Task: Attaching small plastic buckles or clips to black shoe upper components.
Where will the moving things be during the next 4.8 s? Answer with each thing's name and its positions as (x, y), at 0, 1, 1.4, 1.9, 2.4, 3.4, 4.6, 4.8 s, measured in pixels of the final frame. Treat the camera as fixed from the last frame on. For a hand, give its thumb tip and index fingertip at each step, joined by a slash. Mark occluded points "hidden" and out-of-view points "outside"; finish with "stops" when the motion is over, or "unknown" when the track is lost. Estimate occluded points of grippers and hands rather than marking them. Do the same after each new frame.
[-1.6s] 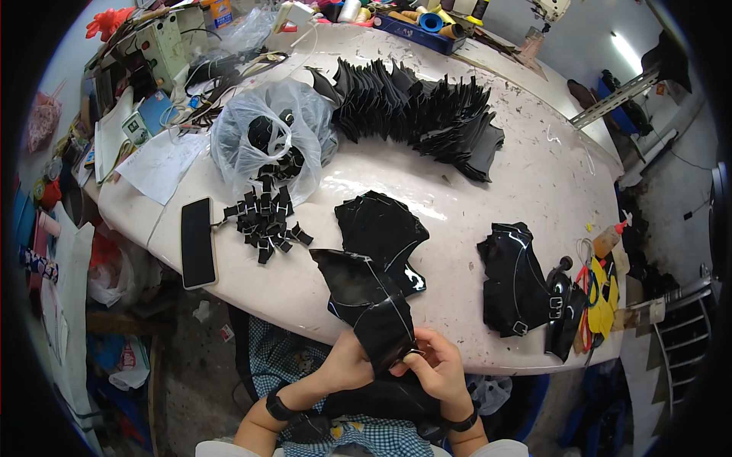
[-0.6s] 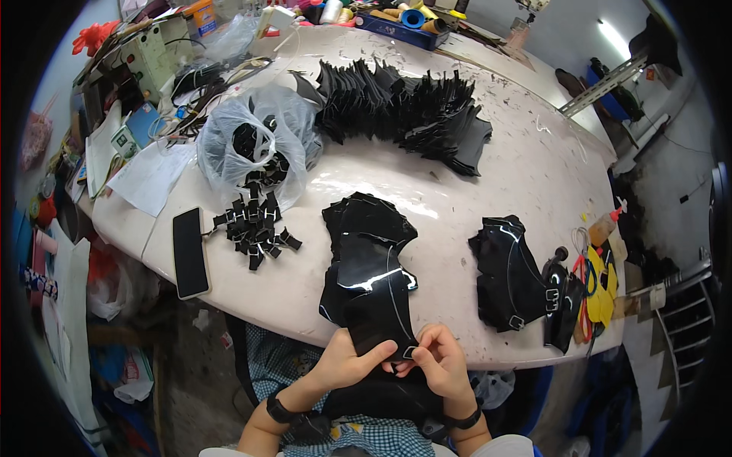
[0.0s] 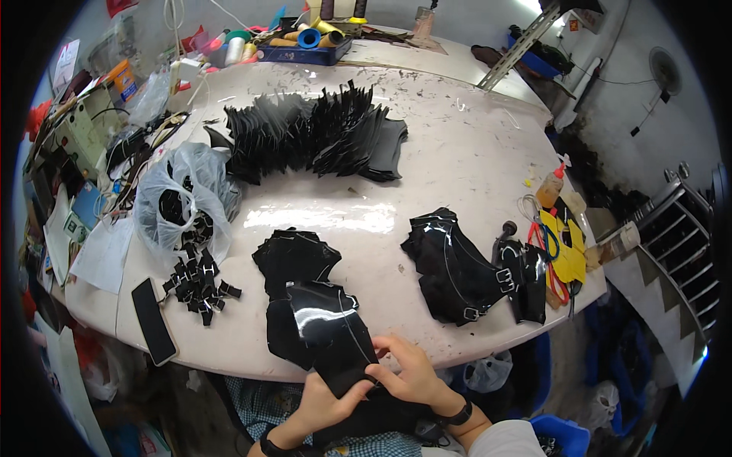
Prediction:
glossy black shoe upper: (331, 334) (468, 248) (457, 260) (450, 263) stops
silver buckle with black strap: hidden (499, 244) (492, 271) (479, 316) stops
silver buckle with black strap: hidden hidden hidden hidden (235, 323) (321, 369) (355, 378) (360, 377)
left hand: (366, 380)/(365, 362) (376, 404)/(378, 389) (330, 383)/(333, 374) (237, 290)/(233, 285) (231, 320)/(226, 317) (316, 365)/(316, 359) (337, 377)/(353, 363) (350, 380)/(355, 368)
right hand: (366, 367)/(372, 348) (489, 265)/(497, 250) (500, 260)/(511, 247) (419, 324)/(422, 315) (440, 299)/(454, 261) (400, 359)/(410, 339) (365, 379)/(364, 379) (366, 377)/(365, 377)

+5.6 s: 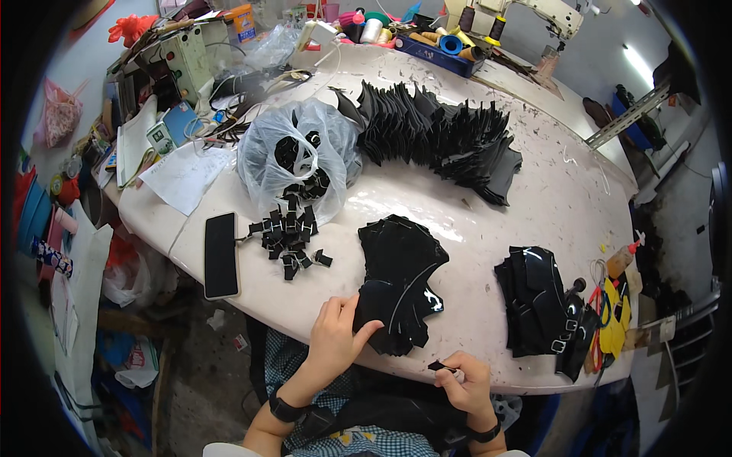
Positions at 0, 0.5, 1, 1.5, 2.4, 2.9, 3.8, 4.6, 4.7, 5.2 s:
glossy black shoe upper: (396, 281) (401, 287) (395, 307) (393, 308) (498, 383) (388, 326) (394, 309) (409, 320) (410, 317) (541, 294)
silver buckle with black strap: (445, 368) (438, 376) (434, 368) (432, 365) (431, 359) (428, 372) (428, 359) (439, 373) (442, 363) (507, 350)
left hand: (378, 321)/(357, 294) (385, 339)/(369, 323) (411, 368)/(411, 352) (412, 367)/(409, 351) (413, 386)/(437, 366) (413, 373)/(421, 340) (412, 363)/(418, 345) (424, 369)/(429, 360) (428, 377)/(430, 362) outside
right hand: (434, 372)/(437, 370) (426, 380)/(434, 376) (425, 371)/(430, 370) (421, 368)/(427, 365) (420, 376)/(430, 358) (421, 374)/(425, 356) (423, 361)/(437, 356) (442, 370)/(449, 366) (438, 370)/(445, 362) (565, 312)/(574, 304)

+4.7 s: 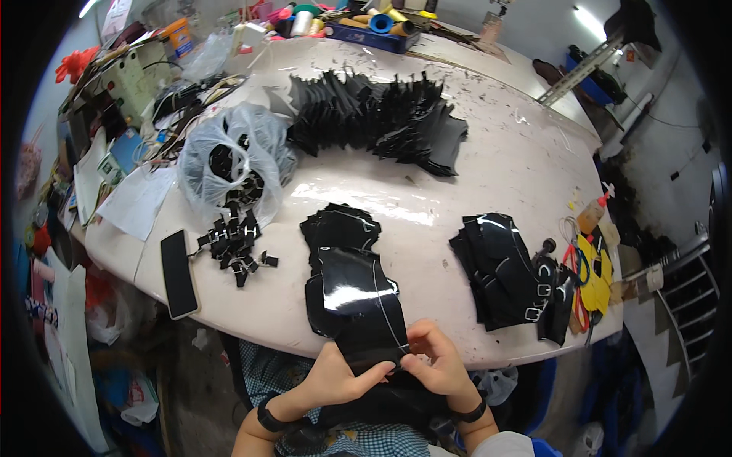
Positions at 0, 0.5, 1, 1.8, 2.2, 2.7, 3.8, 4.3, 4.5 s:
glossy black shoe upper: (361, 306) (507, 261) stops
glossy black shoe upper: (342, 228) (342, 228) (342, 228) (342, 228) (342, 228) (342, 228) (342, 228) (342, 228) (339, 273)
silver buckle with black strap: (405, 350) (472, 327) (531, 300) stops
silver buckle with black strap: (268, 259) (268, 259) (268, 259) (276, 259) (279, 269) (376, 359) (393, 363) (399, 352) (395, 350)
left hand: (391, 366)/(391, 350) outside outside (278, 267)/(271, 257) (280, 266)/(272, 257) (362, 353)/(375, 346) (384, 368)/(385, 352) (333, 301)/(315, 279) (338, 301)/(325, 295)
right hand: (402, 357)/(408, 349) (537, 277)/(545, 267) (476, 304)/(476, 297) (418, 321)/(416, 317) (422, 329)/(421, 326) (387, 364)/(386, 353) (389, 366)/(393, 362) (396, 353)/(401, 355) (391, 352)/(398, 353)

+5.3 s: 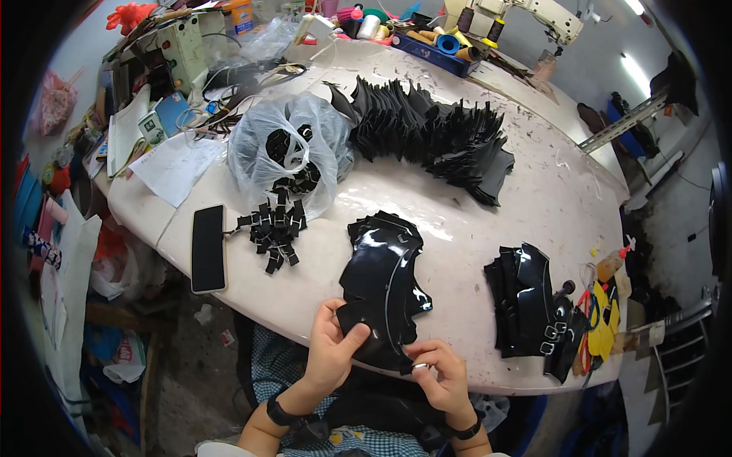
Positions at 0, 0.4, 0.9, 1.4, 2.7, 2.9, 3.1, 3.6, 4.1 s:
glossy black shoe upper: (379, 297) (381, 310) (379, 309) (371, 309) (393, 311) (378, 327) (371, 326) (388, 317) (386, 306)
silver buckle with black strap: (420, 367) (431, 364) (431, 353) (428, 357) (421, 363) (420, 365) (421, 362) stops
left hand: (366, 328)/(351, 302) (396, 361)/(401, 345) (407, 362)/(409, 349) (407, 362)/(409, 343) (405, 362)/(413, 349) (407, 370)/(414, 353) (409, 377)/(417, 361) (402, 370)/(416, 351) (403, 352)/(402, 333)
right hand: (412, 369)/(413, 366) (424, 365)/(426, 362) (425, 354)/(425, 353) (416, 356)/(423, 351) (412, 366)/(420, 349) (412, 367)/(419, 352) (411, 366)/(420, 352) (415, 359)/(430, 346) (421, 358)/(430, 355)

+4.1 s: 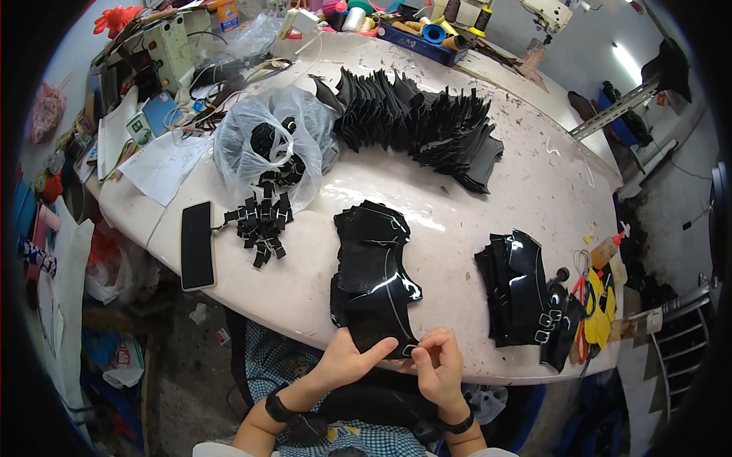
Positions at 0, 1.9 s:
glossy black shoe upper: (374, 297) (531, 287)
silver buckle with black strap: (409, 348) (544, 323)
right hand: (413, 349)/(422, 346) (431, 314)/(432, 314)

